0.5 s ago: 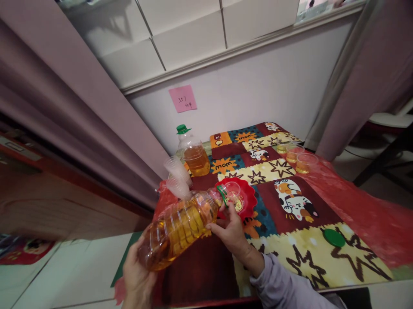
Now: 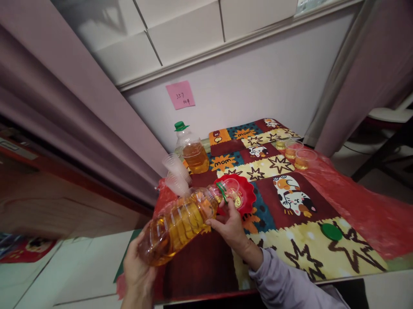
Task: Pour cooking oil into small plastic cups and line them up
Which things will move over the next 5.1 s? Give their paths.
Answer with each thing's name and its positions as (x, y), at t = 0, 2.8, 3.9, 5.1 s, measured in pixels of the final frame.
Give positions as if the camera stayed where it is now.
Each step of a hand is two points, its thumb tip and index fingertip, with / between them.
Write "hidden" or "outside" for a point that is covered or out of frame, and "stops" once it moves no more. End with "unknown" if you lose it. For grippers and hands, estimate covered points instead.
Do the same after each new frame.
left hand: (146, 232)/(150, 223) (148, 230)/(152, 220) (153, 233)/(156, 230) (178, 248)/(156, 215)
right hand: (206, 222)/(218, 200) (208, 218)/(219, 200) (203, 225)/(213, 204) (229, 199)/(233, 185)

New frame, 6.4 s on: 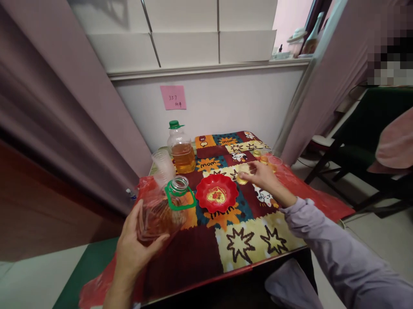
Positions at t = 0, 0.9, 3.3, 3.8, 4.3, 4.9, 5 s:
open oil bottle with green handle: (161, 215) (159, 215) hidden hidden hidden (173, 216) (177, 217)
small clear plastic cup: (243, 174) (283, 174) stops
small clear plastic cup: hidden hidden (158, 159) (211, 183) (216, 191) stops
right hand: (240, 175)/(245, 167) (278, 173)/(289, 168) (159, 162)/(160, 161) (213, 184)/(214, 188) (218, 192)/(218, 194) (196, 204)/(195, 188) (193, 206)/(193, 189)

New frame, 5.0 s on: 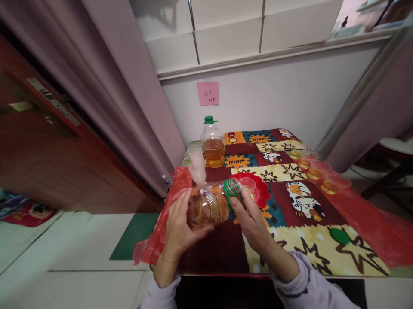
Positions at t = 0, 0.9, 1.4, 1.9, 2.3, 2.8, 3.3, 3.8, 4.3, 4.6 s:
open oil bottle with green handle: (210, 205) (209, 205) (201, 210) (205, 209) (200, 211) (200, 209) (198, 208) (199, 208) (204, 204) (201, 206)
left hand: (210, 224)/(190, 190) (210, 226)/(189, 191) (158, 212)/(171, 211) (170, 213)/(175, 208) (164, 217)/(167, 211) (167, 212)/(168, 209) (167, 211)/(168, 209) (168, 209)/(170, 207) unknown
right hand: (230, 198)/(227, 182) (215, 211)/(213, 184) (221, 204)/(221, 180) (232, 198)/(221, 178) (232, 198)/(219, 182) (232, 193)/(224, 180) (231, 191)/(224, 181) (235, 187)/(225, 180) stops

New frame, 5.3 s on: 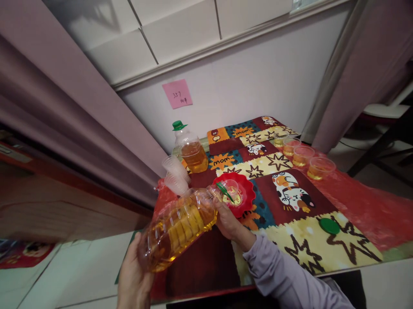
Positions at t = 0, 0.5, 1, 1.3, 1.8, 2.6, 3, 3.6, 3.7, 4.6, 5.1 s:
right hand: (213, 197)/(204, 192) (214, 197)/(205, 191) (214, 196)/(205, 191) (215, 196)/(205, 191) (215, 196)/(205, 192) (215, 196)/(205, 191) (215, 196)/(203, 193) (215, 196)/(205, 192) (214, 196)/(203, 193) (212, 199)/(204, 190) (189, 215)/(187, 204)

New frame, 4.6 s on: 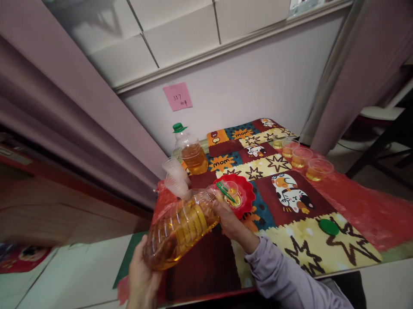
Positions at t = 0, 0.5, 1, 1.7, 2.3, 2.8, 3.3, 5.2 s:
open oil bottle with green handle: (183, 228) (181, 231) (172, 233) (165, 234) (168, 233) (166, 233) (165, 233) (159, 240)
small clear plastic cup: (232, 191) (232, 191) (232, 191) (230, 191) (335, 181) (338, 185) (338, 182) (339, 189)
right hand: (212, 200)/(205, 192) (190, 217)/(187, 206) (185, 247)/(190, 202) (226, 198)/(228, 184) (326, 181)/(345, 170) (329, 184)/(348, 175) (329, 182)/(352, 172) (174, 172)/(176, 175)

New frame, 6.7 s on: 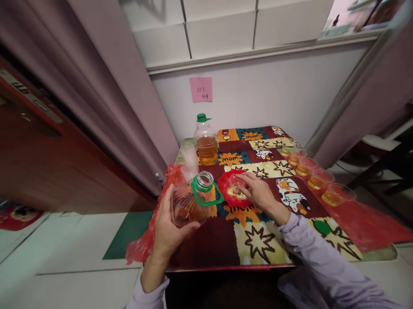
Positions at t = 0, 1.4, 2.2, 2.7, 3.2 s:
open oil bottle with green handle: (192, 202) (198, 210) (187, 214) (192, 210) (192, 209)
left hand: (199, 221)/(172, 186) (158, 217)/(172, 207) (157, 220)/(158, 217) (161, 215)/(161, 213) (161, 212)/(161, 210)
right hand: (239, 185)/(236, 179) (219, 198)/(209, 186) unknown

